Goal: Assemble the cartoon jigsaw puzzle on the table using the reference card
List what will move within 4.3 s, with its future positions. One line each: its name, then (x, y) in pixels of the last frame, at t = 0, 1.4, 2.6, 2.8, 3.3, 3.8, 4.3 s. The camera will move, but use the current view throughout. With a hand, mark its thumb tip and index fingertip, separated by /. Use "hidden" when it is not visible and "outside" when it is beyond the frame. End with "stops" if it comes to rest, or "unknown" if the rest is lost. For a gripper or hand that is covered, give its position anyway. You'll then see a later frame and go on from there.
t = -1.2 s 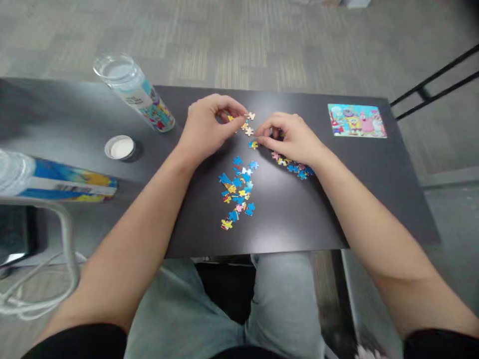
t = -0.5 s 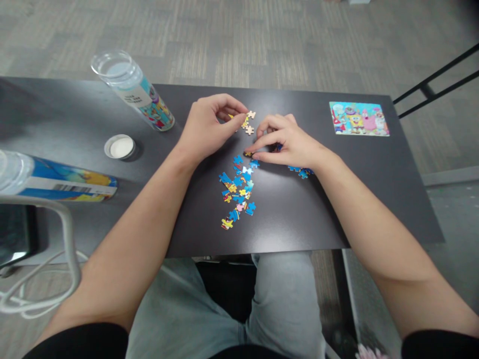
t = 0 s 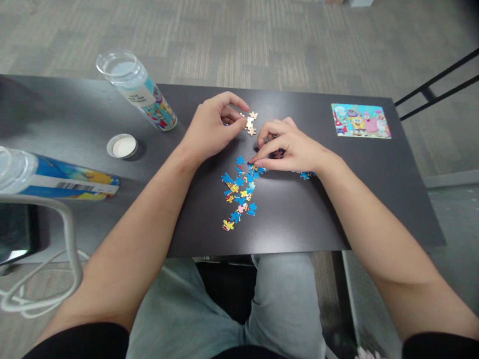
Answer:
pale pink puzzle piece: (251, 131) (258, 138) (279, 154) (279, 154) (279, 154) (279, 154) hidden
light blue and yellow puzzle piece: hidden hidden (254, 129) (261, 140) (262, 143) (265, 139) hidden
yellow puzzle piece: hidden hidden hidden hidden (252, 133) (248, 134) (253, 143)
left hand: (250, 125)/(248, 116) (247, 135)/(246, 118) (255, 138)/(253, 130) (255, 142)/(259, 130) (250, 139)/(251, 133) (249, 139)/(248, 131) (247, 149)/(251, 144)
right hand: (252, 165)/(252, 162) (258, 141)/(257, 136) (270, 129)/(274, 127) (270, 128)/(270, 127) (264, 137)/(260, 139) (264, 131)/(262, 129) (257, 129)/(247, 123)

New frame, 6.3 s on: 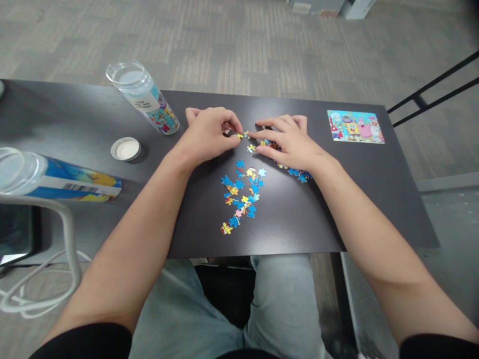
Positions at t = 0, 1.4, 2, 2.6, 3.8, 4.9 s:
left hand: (240, 139)/(239, 136) (248, 129)/(239, 107) (229, 117)/(232, 112) (222, 160)/(227, 139) (213, 157)/(219, 150) (207, 162)/(207, 160)
right hand: (253, 148)/(246, 138) (276, 147)/(269, 136) (264, 150)/(265, 132) (266, 133)/(262, 121) (235, 141)/(227, 133) (239, 141)/(237, 136)

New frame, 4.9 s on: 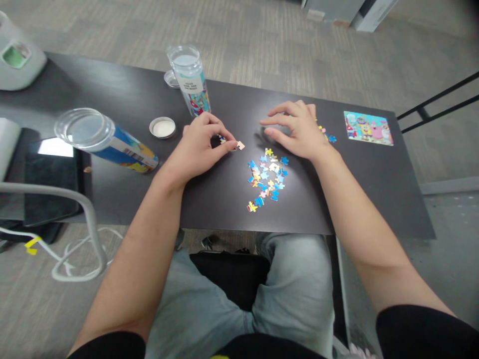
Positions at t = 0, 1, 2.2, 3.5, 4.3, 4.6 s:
red and white puzzle piece: (240, 146) (237, 160) stops
dark multicolored puzzle piece: hidden hidden hidden (233, 131) (253, 135) (254, 134)
left hand: (234, 145)/(232, 145) (233, 151)/(230, 137) (232, 146)/(229, 142) (234, 134)/(229, 138) (233, 137)/(240, 134) (231, 141)/(242, 137)
right hand: (264, 129)/(259, 126) (254, 151)/(253, 151) (244, 161)/(235, 150) (243, 147)/(234, 143) (252, 136)/(250, 131) (257, 136)/(251, 132)

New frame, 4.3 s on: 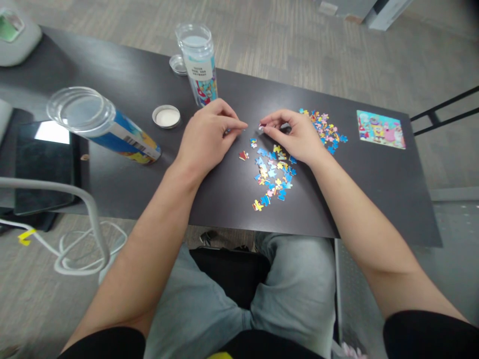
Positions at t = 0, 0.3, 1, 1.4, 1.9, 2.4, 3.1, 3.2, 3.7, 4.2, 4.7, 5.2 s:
dark multicolored puzzle piece: (261, 130) (262, 129) (269, 128) (273, 127) hidden hidden hidden hidden hidden hidden hidden hidden
blue puzzle piece: hidden (245, 134) (244, 134) (251, 143) (253, 151) (253, 151) hidden hidden hidden hidden hidden hidden
white patterned puzzle piece: hidden hidden hidden hidden (232, 136) (234, 129) (249, 139) (248, 139) (256, 140) hidden hidden hidden
left hand: (241, 131)/(249, 128) (238, 135)/(249, 131) (239, 139)/(241, 132) (241, 146)/(249, 141) (235, 142)/(236, 133) (237, 136)/(235, 129) (232, 137)/(232, 129) (230, 135)/(229, 130) (231, 136)/(227, 132) (230, 124)/(233, 122) (227, 117)/(230, 122) (247, 133)/(243, 129)
right hand: (260, 132)/(258, 126) (265, 131)/(259, 127) (253, 146)/(248, 138) (272, 131)/(273, 133) (305, 99)/(302, 107) (279, 120)/(278, 118) (254, 149)/(253, 141) (253, 152)/(250, 144) (259, 141)/(255, 139) (259, 139)/(248, 132) (258, 137)/(247, 128) (304, 131)/(295, 127)

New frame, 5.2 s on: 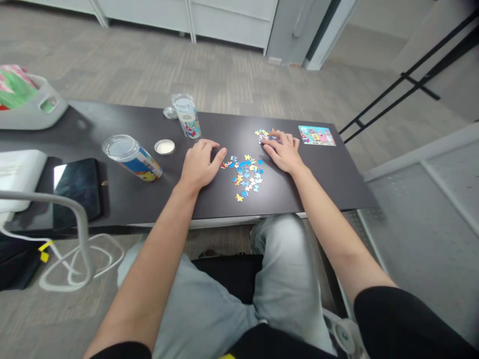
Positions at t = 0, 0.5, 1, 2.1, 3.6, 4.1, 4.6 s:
pile of blue and yellow puzzle pieces: (246, 175) (244, 182) (252, 171) (241, 173) (225, 157) stops
left hand: (224, 150)/(222, 149) (259, 205)/(238, 158) (264, 182)/(242, 152) (254, 182)/(241, 152) (231, 191)/(226, 162) (230, 190)/(218, 160) (230, 191)/(223, 164)
right hand: (265, 145)/(261, 143) (246, 179)/(240, 158) (263, 168)/(262, 151) (241, 163)/(236, 147) (233, 164)/(229, 149) (249, 177)/(235, 176) (242, 178)/(238, 175)

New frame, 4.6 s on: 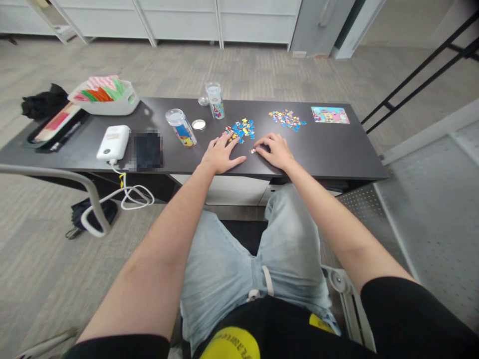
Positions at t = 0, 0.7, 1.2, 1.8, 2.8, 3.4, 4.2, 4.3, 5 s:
yellow puzzle piece: hidden hidden (237, 146) (239, 153) (239, 154) (241, 154) (258, 152) (261, 155) (262, 155)
left hand: (244, 159)/(239, 139) (243, 158)/(240, 141) (239, 154)/(238, 141) (234, 155)/(235, 156) (236, 155)/(238, 153) (237, 155)/(240, 152) (229, 152)/(229, 141) (229, 152)/(231, 143) (232, 151)/(235, 148)
right hand: (255, 150)/(252, 148) (255, 152)/(252, 151) (257, 138)/(255, 135) (253, 133)/(253, 131) (252, 155)/(250, 151) (252, 160)/(251, 155) (258, 154)/(258, 151) (261, 155)/(261, 152) (249, 142)/(245, 139)

